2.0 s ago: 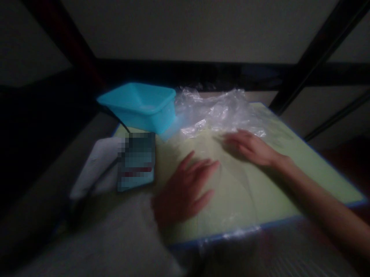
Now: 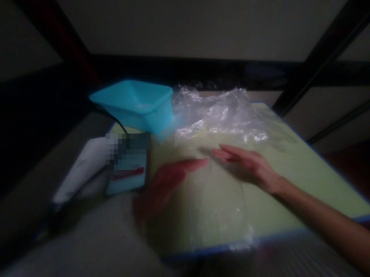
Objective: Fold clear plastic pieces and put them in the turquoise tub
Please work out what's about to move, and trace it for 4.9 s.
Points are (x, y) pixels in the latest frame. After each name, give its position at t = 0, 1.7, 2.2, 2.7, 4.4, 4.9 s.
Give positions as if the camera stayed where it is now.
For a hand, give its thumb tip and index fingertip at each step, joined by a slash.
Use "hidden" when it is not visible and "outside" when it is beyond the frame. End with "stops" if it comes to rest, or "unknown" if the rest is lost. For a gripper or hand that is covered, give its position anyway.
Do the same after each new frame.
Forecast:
clear plastic bag: (219, 192) (216, 201) (216, 205) (213, 184) (217, 176) (216, 177)
right hand: (240, 165)/(217, 146) (248, 239)/(228, 225) (256, 262)/(232, 241) (244, 196)/(233, 200) (240, 176)/(236, 185) (231, 164)/(223, 140)

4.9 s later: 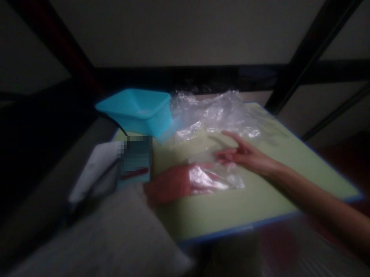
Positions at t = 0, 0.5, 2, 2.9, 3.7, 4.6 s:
right hand: (228, 160)/(219, 139) (226, 160)/(218, 148) (228, 158)/(221, 146) (221, 203)/(212, 163) (209, 183)/(202, 154) (223, 191)/(217, 159)

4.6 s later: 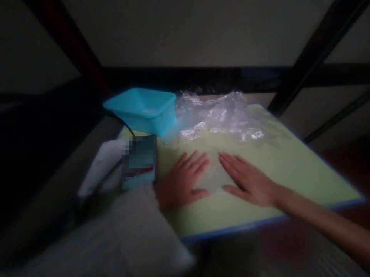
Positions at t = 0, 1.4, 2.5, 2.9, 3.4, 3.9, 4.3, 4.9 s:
left hand: (209, 195)/(209, 164) (243, 244)/(249, 193) (239, 238)/(250, 194) (239, 237)/(250, 194) (242, 243)/(255, 200) (244, 246)/(250, 193) (244, 245)/(250, 194) (243, 243)/(250, 193)
right hand: (225, 190)/(220, 159) (221, 180)/(204, 159) (205, 183)/(186, 172) (198, 164)/(185, 154) (233, 210)/(206, 177) (222, 182)/(204, 162) (221, 178)/(204, 157) (219, 168)/(204, 149)

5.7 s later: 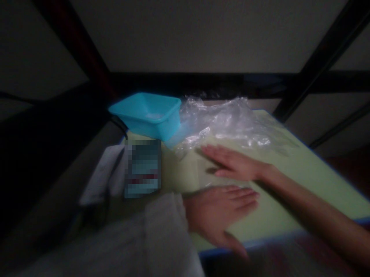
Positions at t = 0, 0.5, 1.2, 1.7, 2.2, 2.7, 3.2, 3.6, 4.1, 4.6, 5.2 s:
clear plastic bag: (223, 177) (222, 176) (223, 176) (226, 178) (224, 178) (225, 179) (226, 179) (226, 180) (226, 180) (229, 177) (245, 197)
left hand: (253, 262)/(261, 206) (252, 261)/(261, 206) (254, 259)/(264, 210) (213, 187)/(212, 163) (213, 199)/(208, 166) (213, 202)/(215, 180) (214, 206)/(210, 204) (213, 206)/(209, 205) (212, 204)/(210, 203) (210, 192)/(213, 195) (213, 181)/(210, 193)
right hand: (215, 175)/(201, 151) (218, 151)/(209, 142) (213, 157)/(208, 143) (217, 149)/(211, 140) (213, 180)/(205, 154) (245, 191)/(232, 185) (257, 201)/(252, 203) (258, 202)/(251, 201) (258, 201)/(252, 200) (265, 185)/(252, 183) (282, 176)/(280, 183)

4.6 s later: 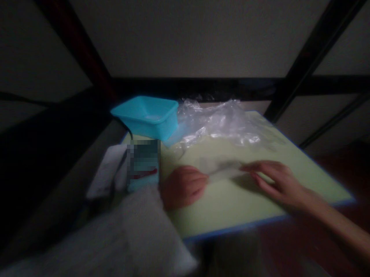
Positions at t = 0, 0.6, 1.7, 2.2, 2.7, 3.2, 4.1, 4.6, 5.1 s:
clear plastic bag: (223, 171) (234, 184) (218, 175) (216, 177) (217, 178) (218, 176) stops
left hand: (206, 185)/(208, 188) (207, 172)/(205, 183) (195, 170)/(198, 167) (205, 183)/(206, 187) (204, 184)/(205, 163) (205, 187)/(204, 162) (206, 185)/(209, 164) (208, 185)/(211, 160) (205, 174)/(213, 153)
right hand: (254, 176)/(242, 175) (264, 165)/(263, 171) (236, 175)/(235, 175) (249, 192)/(244, 192) (222, 176)/(211, 154) (224, 175)/(213, 153) (231, 180)/(216, 161) (233, 175)/(217, 158) (231, 193)/(218, 192)

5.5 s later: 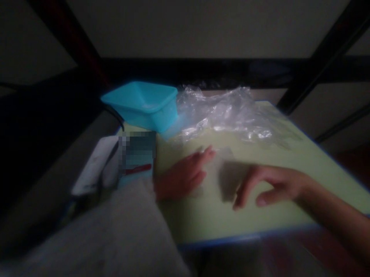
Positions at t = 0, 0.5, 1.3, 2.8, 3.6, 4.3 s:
clear plastic bag: (217, 172) (218, 172) (221, 181) (221, 174) (217, 172) (217, 173)
left hand: (204, 173)/(216, 149) (189, 159)/(193, 137) (186, 158)/(189, 140) (186, 158)/(192, 141) (186, 158)/(191, 141) (188, 159)/(193, 143)
right hand: (256, 210)/(240, 212) (236, 149)/(224, 144) (239, 156)/(241, 164) (245, 170)/(230, 139) (239, 185)/(224, 145) (235, 178)/(220, 147)

